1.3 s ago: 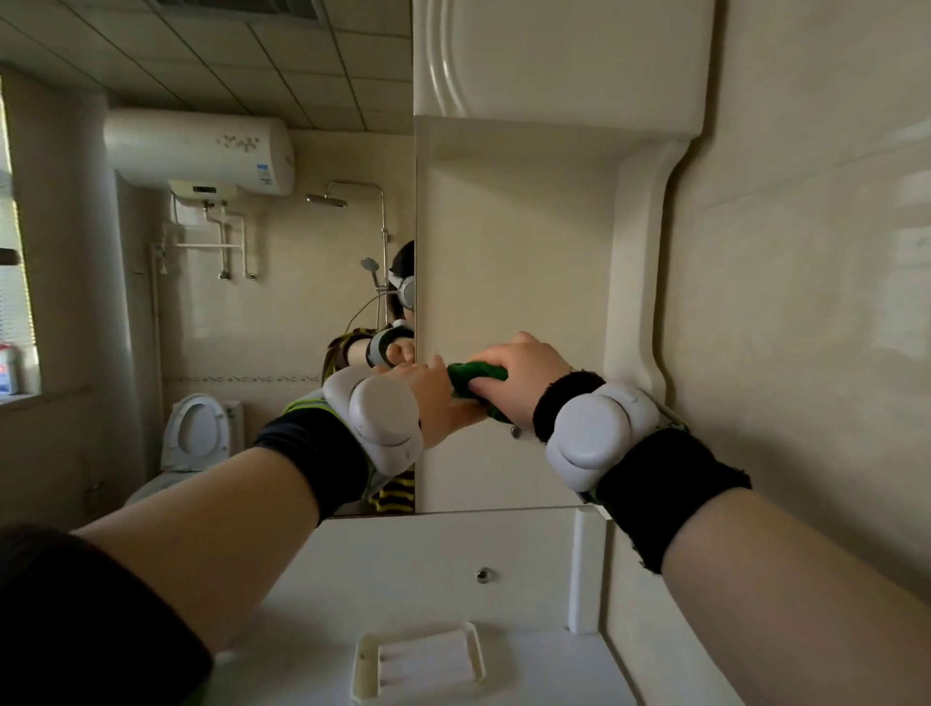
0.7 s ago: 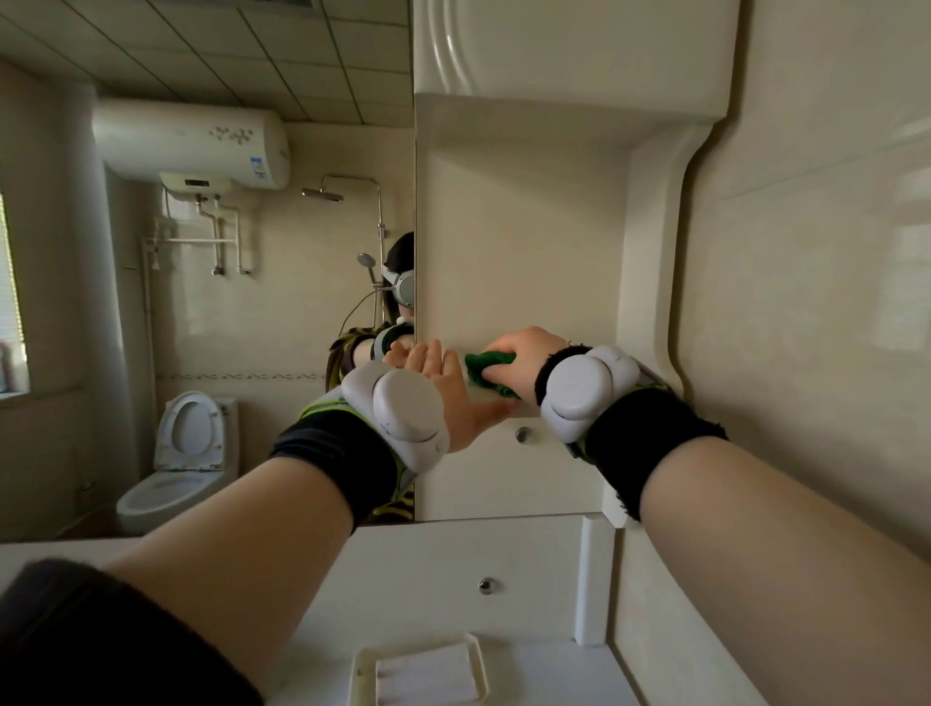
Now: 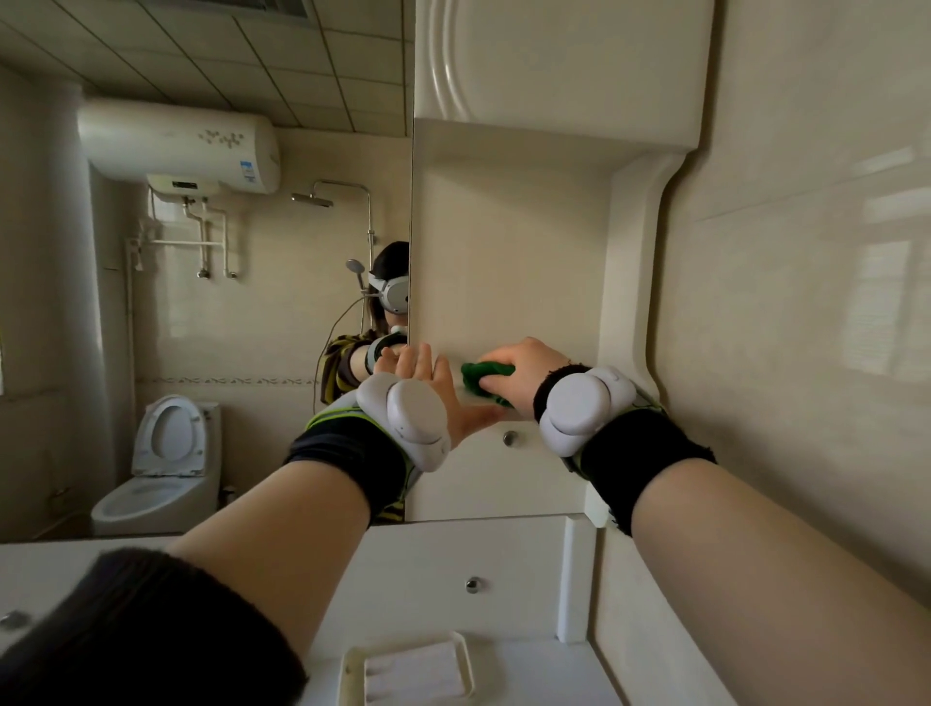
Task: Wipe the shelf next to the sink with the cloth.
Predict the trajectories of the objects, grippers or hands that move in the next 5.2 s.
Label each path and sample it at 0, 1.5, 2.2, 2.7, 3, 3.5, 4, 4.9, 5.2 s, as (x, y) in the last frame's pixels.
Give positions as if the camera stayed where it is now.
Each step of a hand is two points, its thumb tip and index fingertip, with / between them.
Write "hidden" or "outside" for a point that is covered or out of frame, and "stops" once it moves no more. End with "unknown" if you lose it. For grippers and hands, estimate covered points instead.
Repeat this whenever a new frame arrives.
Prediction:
green cloth: (486, 378) (500, 376) (504, 379) (515, 383) (515, 380) (515, 377) (515, 371) (533, 381) (533, 375)
left hand: (507, 405)/(442, 345) (502, 408)/(438, 367) (504, 412)/(436, 368) (507, 411)/(438, 367) (502, 408)/(441, 366) (544, 416)/(482, 328) (550, 408)/(480, 325) stops
right hand: (483, 377)/(472, 377) (495, 376)/(489, 376) (503, 377)/(501, 379) (512, 385)/(510, 390) (510, 380)/(509, 382) (506, 378)/(508, 379) (507, 377)/(503, 361) (534, 382)/(525, 377) (534, 381)/(525, 370)

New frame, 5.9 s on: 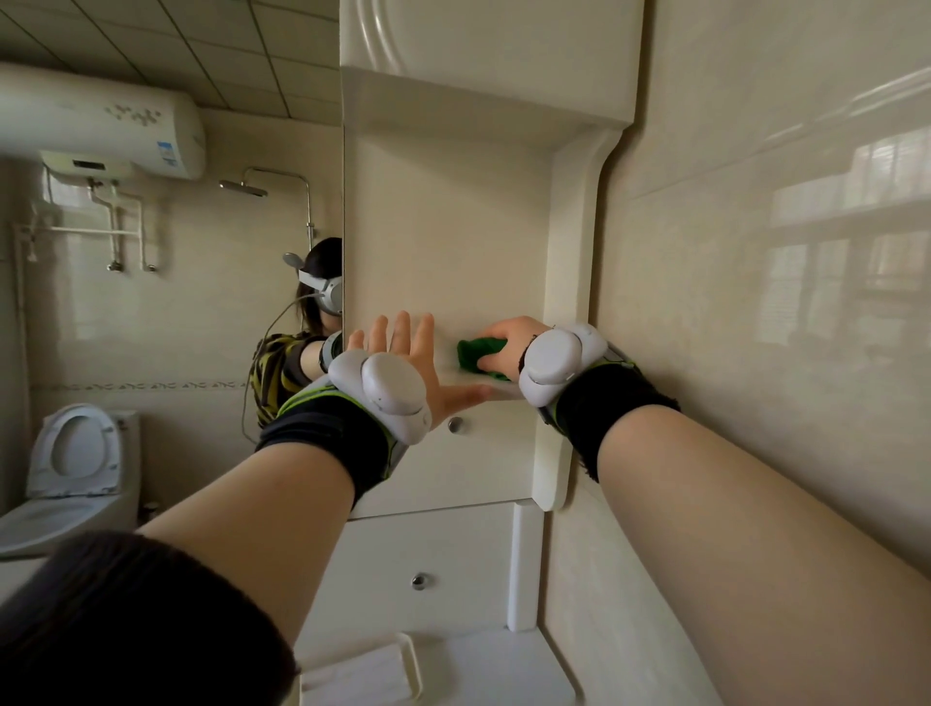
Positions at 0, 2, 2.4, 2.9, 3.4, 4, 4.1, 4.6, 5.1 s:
green cloth: (480, 355) (493, 354) (499, 357) (511, 358) (512, 355) (466, 256) (460, 240) (387, 156) (364, 177)
left hand: (498, 387)/(430, 309) (497, 388)/(439, 315) (499, 389)/(443, 316) (504, 393)/(448, 310) (492, 392)/(450, 309) (410, 271)/(357, 187) (399, 256)/(347, 169) (376, 238)/(333, 139) (347, 267)/(335, 147)
right hand: (485, 360)/(475, 345) (502, 361)/(493, 351) (498, 360)/(503, 347) (508, 357)/(506, 339) (507, 355)/(505, 329) (463, 259)/(460, 235) (453, 243)/(452, 218) (380, 161)/(379, 130) (363, 190)/(354, 149)

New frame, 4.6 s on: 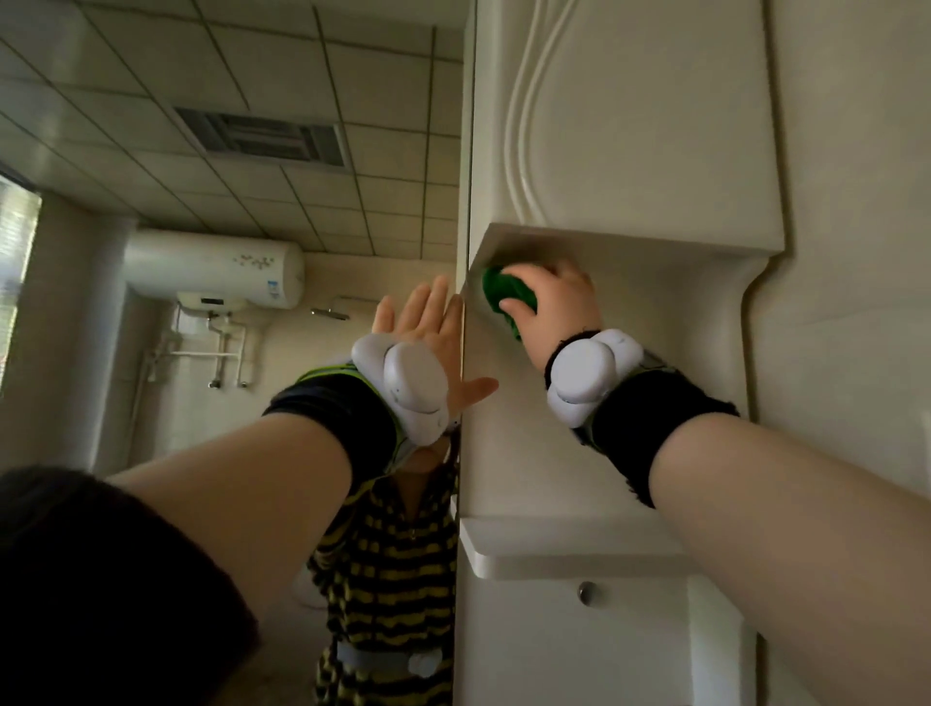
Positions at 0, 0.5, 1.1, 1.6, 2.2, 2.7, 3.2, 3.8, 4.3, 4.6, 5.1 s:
green cloth: (508, 293) (485, 313) (479, 377) (482, 418) (488, 466) (506, 394) (505, 293) (506, 365) (506, 420) (507, 448) (521, 484)
left hand: (499, 372)/(458, 281) (464, 401)/(460, 287) (459, 390)/(457, 289) (449, 419)/(453, 292) (450, 415)/(454, 291) (466, 386)/(454, 288) (471, 405)/(454, 291) (464, 411)/(455, 291) (470, 400)/(478, 305) (476, 388)/(468, 311) (500, 393)/(470, 306)
right hand: (502, 298)/(500, 270) (484, 325)/(475, 288) (480, 388)/(466, 349) (479, 413)/(460, 399) (485, 462)/(460, 446) (522, 392)/(492, 368) (517, 308)/(494, 266) (523, 380)/(491, 339) (524, 423)/(484, 396) (525, 453)/(482, 427) (541, 479)/(495, 466)

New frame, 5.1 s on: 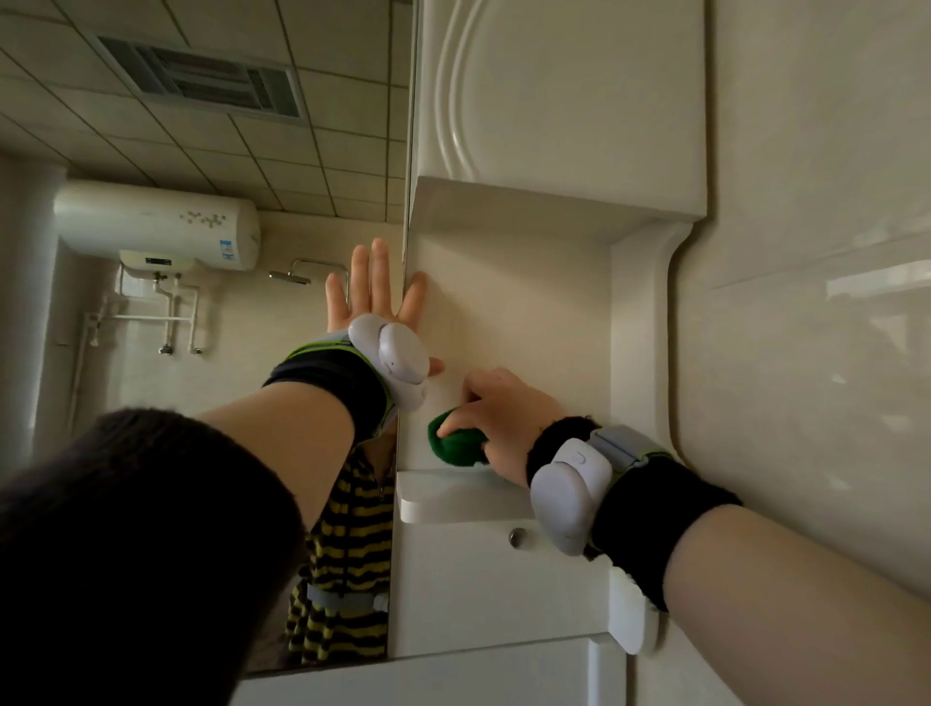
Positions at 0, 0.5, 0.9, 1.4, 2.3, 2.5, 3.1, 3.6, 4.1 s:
green cloth: (457, 440) (479, 250) (477, 258) (479, 299) (480, 382) (484, 404) (495, 441) (538, 269) (531, 295)
left hand: (442, 354)/(413, 267) (441, 357)/(413, 266) (442, 354)/(416, 263) (444, 355)/(415, 265) (442, 358)/(416, 262) (445, 342)/(457, 257) (477, 364)/(460, 272) stops
right hand: (476, 435)/(433, 423) (498, 265)/(469, 229) (495, 270)/(464, 234) (496, 312)/(466, 274) (494, 391)/(461, 356) (496, 407)/(457, 377) (514, 437)/(470, 424) (560, 276)/(532, 240) (550, 303)/(514, 270)

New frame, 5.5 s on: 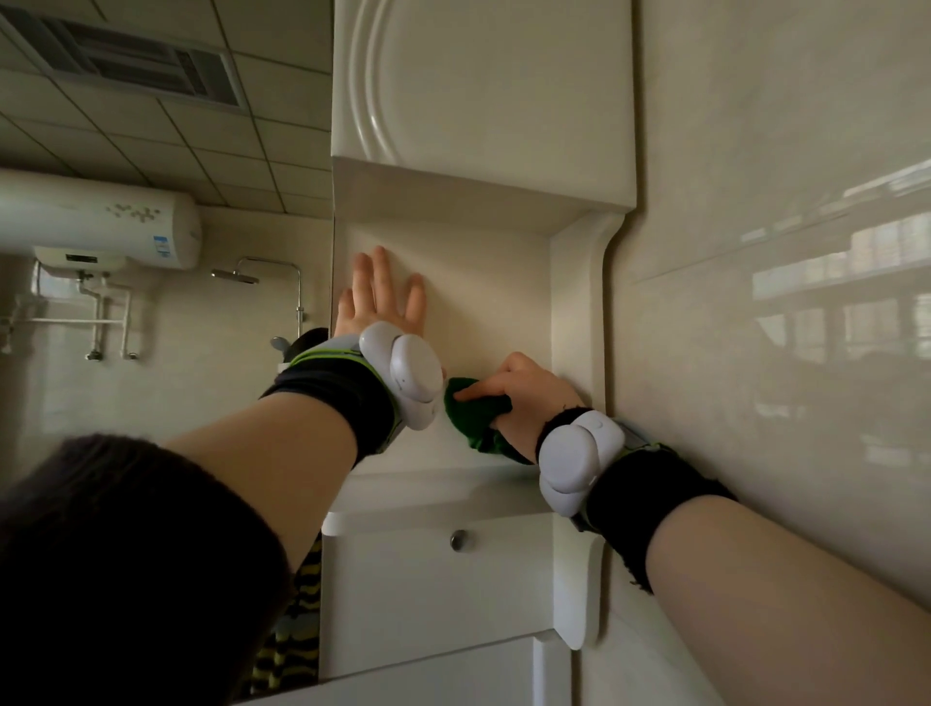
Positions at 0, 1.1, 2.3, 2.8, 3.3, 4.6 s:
green cloth: (477, 413) (500, 260) (499, 341) (498, 369) (501, 405) (554, 270)
right hand: (482, 403)/(445, 403) (521, 269)/(491, 233) (513, 355)/(493, 308) (514, 377)/(492, 337) (511, 409)/(494, 380) (512, 308)/(530, 284)

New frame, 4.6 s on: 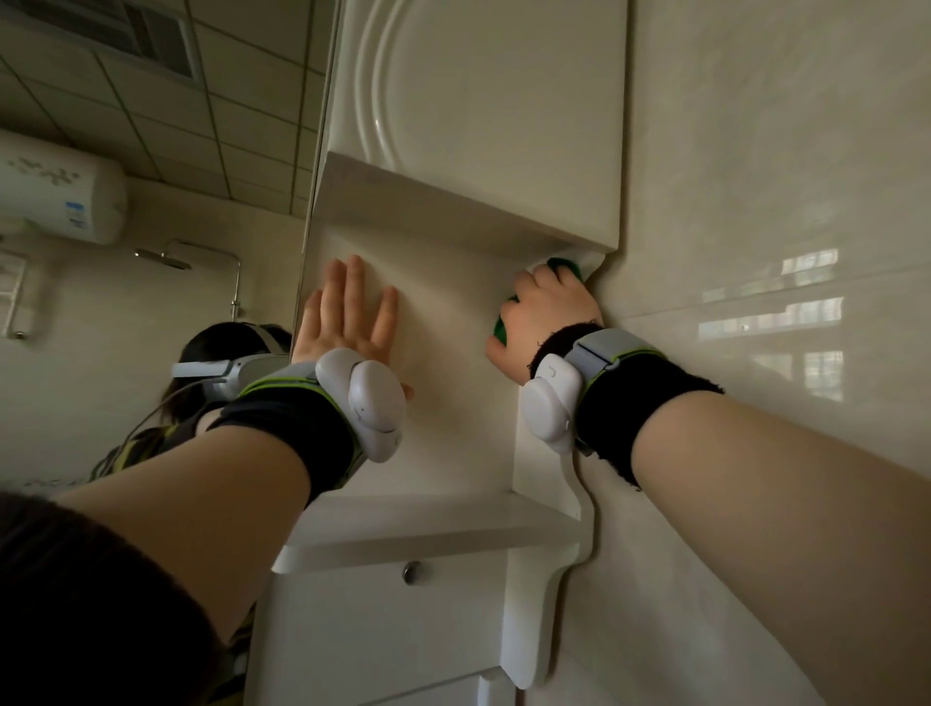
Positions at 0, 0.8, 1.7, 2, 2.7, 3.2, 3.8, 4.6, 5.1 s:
green cloth: (532, 298) (537, 375) (519, 405) (559, 291) (535, 350) (533, 404) (529, 458) (475, 166) (401, 33)
left hand: (413, 381)/(385, 277) (409, 389)/(380, 281) (411, 383)/(380, 279) (412, 381)/(382, 278) (413, 383)/(382, 279) (405, 387)/(377, 282) (400, 376)/(384, 281) (346, 230)/(295, 44) (366, 147)/outside
right hand: (488, 331)/(506, 309) (506, 406)/(503, 402) (534, 399)/(494, 393) (586, 314)/(549, 279) (546, 375)/(524, 342) (545, 425)/(520, 397) (543, 479)/(520, 449) (484, 208)/(459, 147) (396, 46)/outside

